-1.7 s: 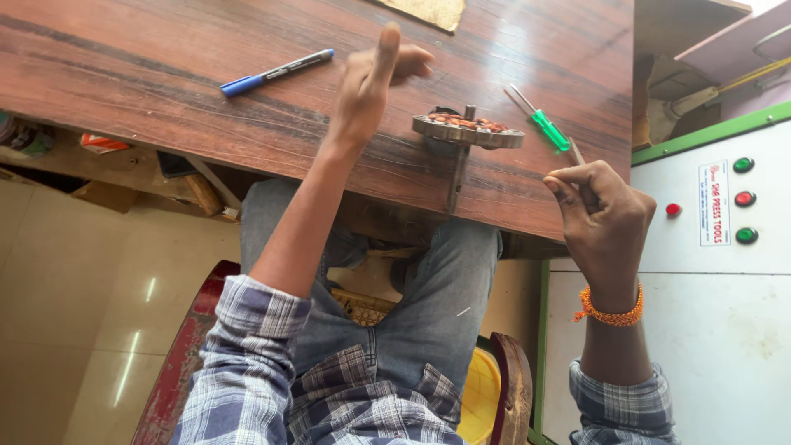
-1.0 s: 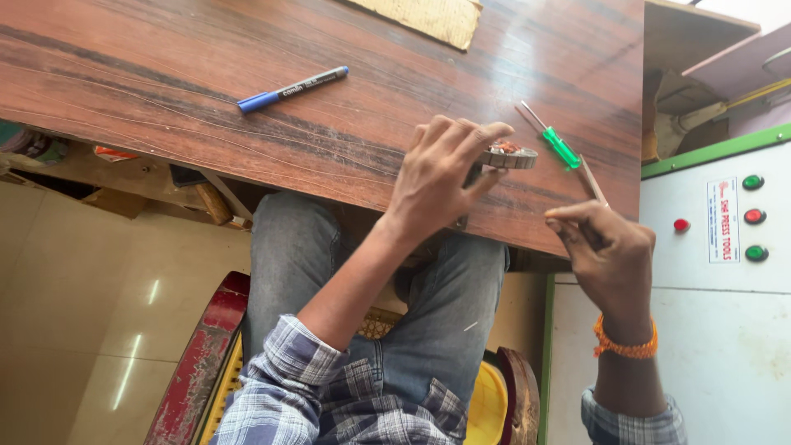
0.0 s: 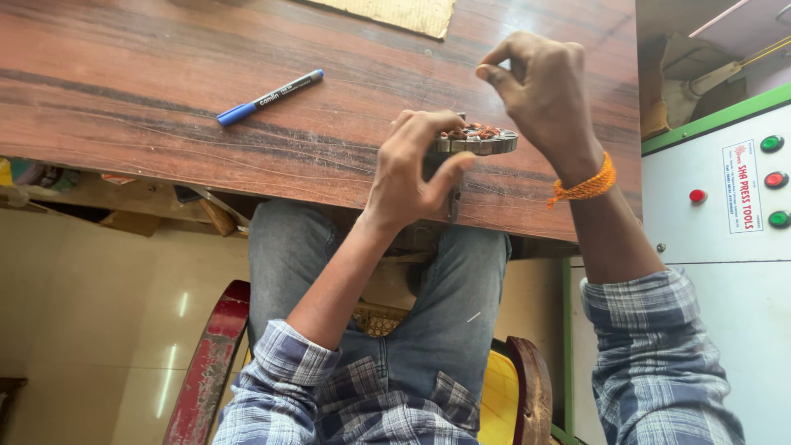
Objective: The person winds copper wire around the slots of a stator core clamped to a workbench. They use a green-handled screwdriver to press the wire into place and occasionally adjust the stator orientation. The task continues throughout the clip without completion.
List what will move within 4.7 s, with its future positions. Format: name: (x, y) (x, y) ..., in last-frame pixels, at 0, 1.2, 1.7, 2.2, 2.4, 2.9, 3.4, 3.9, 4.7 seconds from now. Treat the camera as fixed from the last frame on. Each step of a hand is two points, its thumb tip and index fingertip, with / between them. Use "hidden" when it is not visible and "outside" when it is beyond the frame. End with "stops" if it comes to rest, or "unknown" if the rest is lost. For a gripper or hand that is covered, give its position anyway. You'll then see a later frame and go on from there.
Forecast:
thin copper wire: (477, 74) (493, 188) (515, 129) (514, 120) (513, 130) (509, 129) (517, 126) (475, 80) (457, 191)
left hand: (474, 152)/(458, 105) (476, 166)/(486, 125) (465, 162)/(471, 130) (477, 175)/(473, 128) (474, 163)/(474, 127) (475, 157)/(475, 123) (476, 154)/(474, 124) (487, 116)/(482, 102) (483, 163)/(490, 126)
right hand: (485, 66)/(490, 65) (500, 189)/(502, 187) (521, 124)/(532, 126) (518, 115)/(531, 120) (520, 125)/(533, 125) (516, 125)/(528, 126) (525, 122)/(535, 123) (483, 76)/(492, 77) (466, 192)/(467, 189)

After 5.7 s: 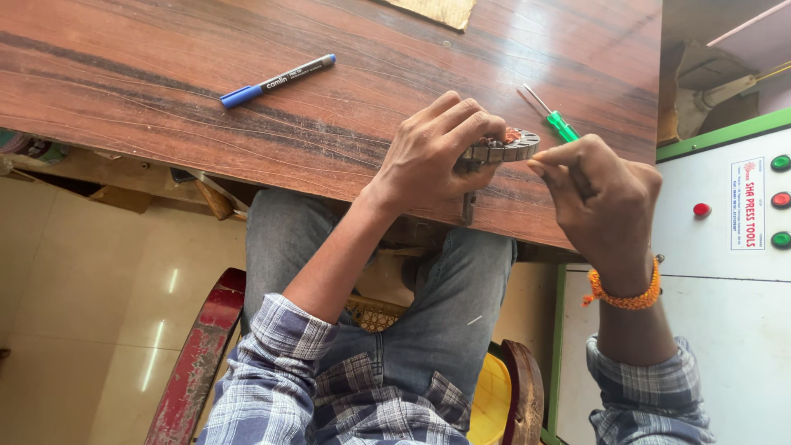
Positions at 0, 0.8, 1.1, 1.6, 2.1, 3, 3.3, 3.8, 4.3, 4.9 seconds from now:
round slotted stator core with copper coils: (487, 147) (486, 146) (480, 150) (488, 151) (480, 152) (483, 144) (471, 148) (475, 146) (481, 150) (484, 148)
thin copper wire: (528, 162) (504, 97) (494, 143) (480, 201) (540, 180) (501, 90) (493, 134) (482, 176) (485, 179) (478, 196)
left hand: (492, 161)/(499, 128) (512, 111)/(511, 92) (502, 131)/(516, 119) (510, 147)/(520, 122) (497, 165)/(515, 137) (504, 115)/(492, 49) (492, 125)/(508, 117) (513, 145)/(497, 128) (522, 105)/(492, 140) (507, 168)/(488, 131)
right hand: (534, 157)/(548, 158) (509, 91)/(522, 90) (500, 141)/(511, 133) (491, 199)/(489, 198) (549, 177)/(561, 180) (508, 86)/(517, 89) (503, 127)/(511, 121) (488, 173)/(491, 171) (494, 178)/(493, 173) (490, 198)/(482, 191)

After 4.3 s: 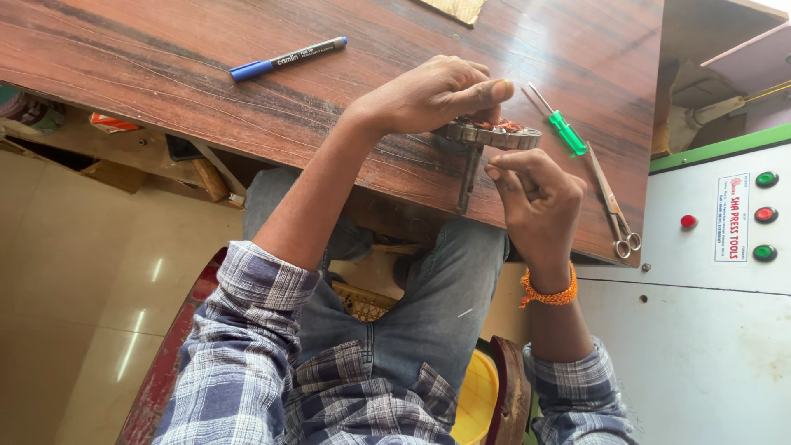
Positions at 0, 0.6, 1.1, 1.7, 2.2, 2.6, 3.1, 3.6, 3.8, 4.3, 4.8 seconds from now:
thin copper wire: (487, 166) (478, 185) (535, 151) (513, 92) (508, 115) (477, 171) (533, 171) (523, 129) (528, 127) (502, 87) (488, 138)
left hand: (532, 85)/(497, 125) (511, 153)/(493, 117) (499, 150)/(494, 116) (500, 151)/(492, 115) (510, 116)/(522, 111) (498, 127)/(510, 115) (488, 152)/(505, 120) (495, 153)/(502, 119) (495, 153)/(501, 119) (502, 115)/(497, 75) (492, 127)/(505, 117)
right hand: (496, 165)/(496, 160) (490, 188)/(482, 180) (547, 151)/(548, 151) (528, 90)/(525, 89) (517, 106)/(525, 102) (484, 168)/(483, 167) (539, 168)/(549, 172) (531, 124)/(541, 128) (533, 119)/(544, 121) (507, 80)/(519, 78) (496, 135)/(504, 126)

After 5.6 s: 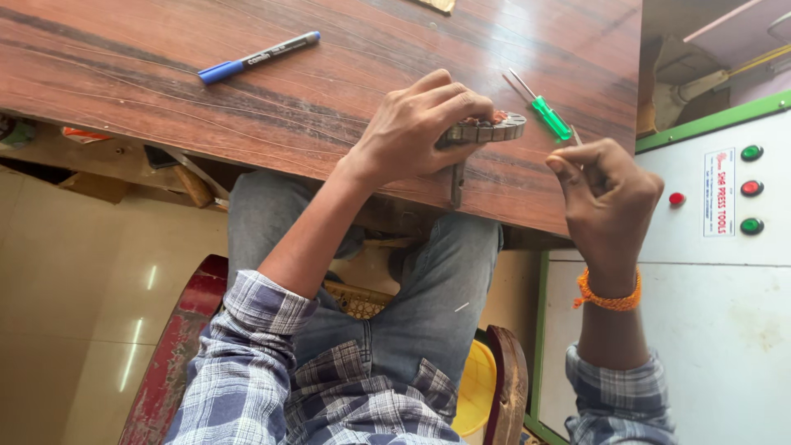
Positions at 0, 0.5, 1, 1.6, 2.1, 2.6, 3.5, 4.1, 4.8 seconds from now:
thin copper wire: (546, 158) (521, 139) (530, 138) (486, 60) (472, 90) (471, 157) (460, 180) (468, 220) (465, 207)
left hand: (478, 142)/(491, 109) (471, 140)/(480, 112) (470, 142)/(478, 109) (476, 136)/(476, 96) (480, 93)/(492, 95) (454, 111)/(466, 117) (488, 121)/(461, 120) (472, 160)/(483, 112) (454, 150)/(467, 119)
right hand: (553, 154)/(561, 158) (529, 127)/(544, 141) (534, 128)/(550, 135) (488, 55)/(503, 54) (482, 85)/(489, 80) (477, 160)/(484, 158) (468, 187)/(471, 179) (470, 228)/(479, 227) (468, 208)/(475, 203)

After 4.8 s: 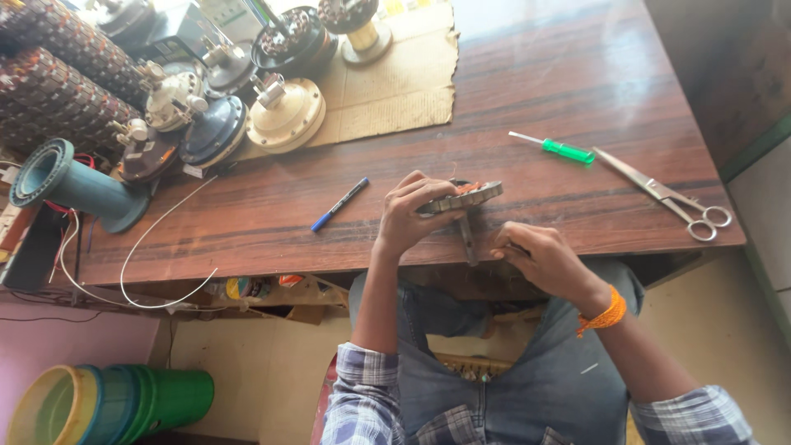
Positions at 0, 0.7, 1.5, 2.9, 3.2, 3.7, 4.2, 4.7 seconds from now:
round slotted stator core with copper coils: (460, 198) (449, 193) (448, 183) (449, 181) (449, 183) (448, 188) (442, 192) (437, 193)
thin copper wire: (492, 252) (483, 251) (490, 249) (502, 244) (533, 209) (527, 229) (462, 206) (472, 170)
left hand: (460, 212)/(454, 188) (448, 208)/(439, 183) (442, 203)/(437, 178) (451, 197)/(440, 174) (452, 198)/(441, 175) (447, 207)/(435, 183) stops
right hand: (495, 253)/(501, 246) (487, 254)/(488, 242) (494, 252)/(497, 243) (504, 246)/(511, 239) (538, 209)/(537, 215) (533, 224)/(539, 233) (458, 201)/(477, 209) (470, 164)/(484, 177)

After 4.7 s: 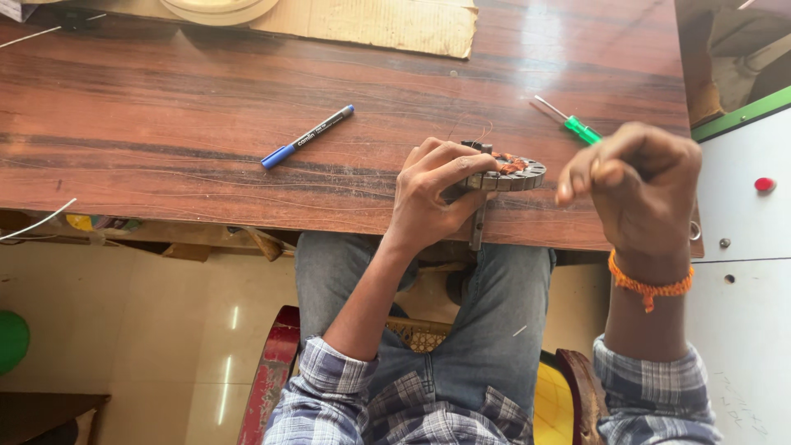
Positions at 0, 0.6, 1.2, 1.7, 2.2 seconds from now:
thin copper wire: (593, 172) (545, 123) (533, 126) (494, 205) (473, 243)
left hand: (492, 193)/(494, 162) (492, 193)/(495, 160) (500, 157)/(507, 148) (490, 171)/(504, 160) (497, 202)/(515, 172)
right hand: (611, 169)/(595, 181) (557, 115)/(550, 118) (565, 116)/(551, 123) (501, 237)/(497, 233) (474, 241)/(473, 237)

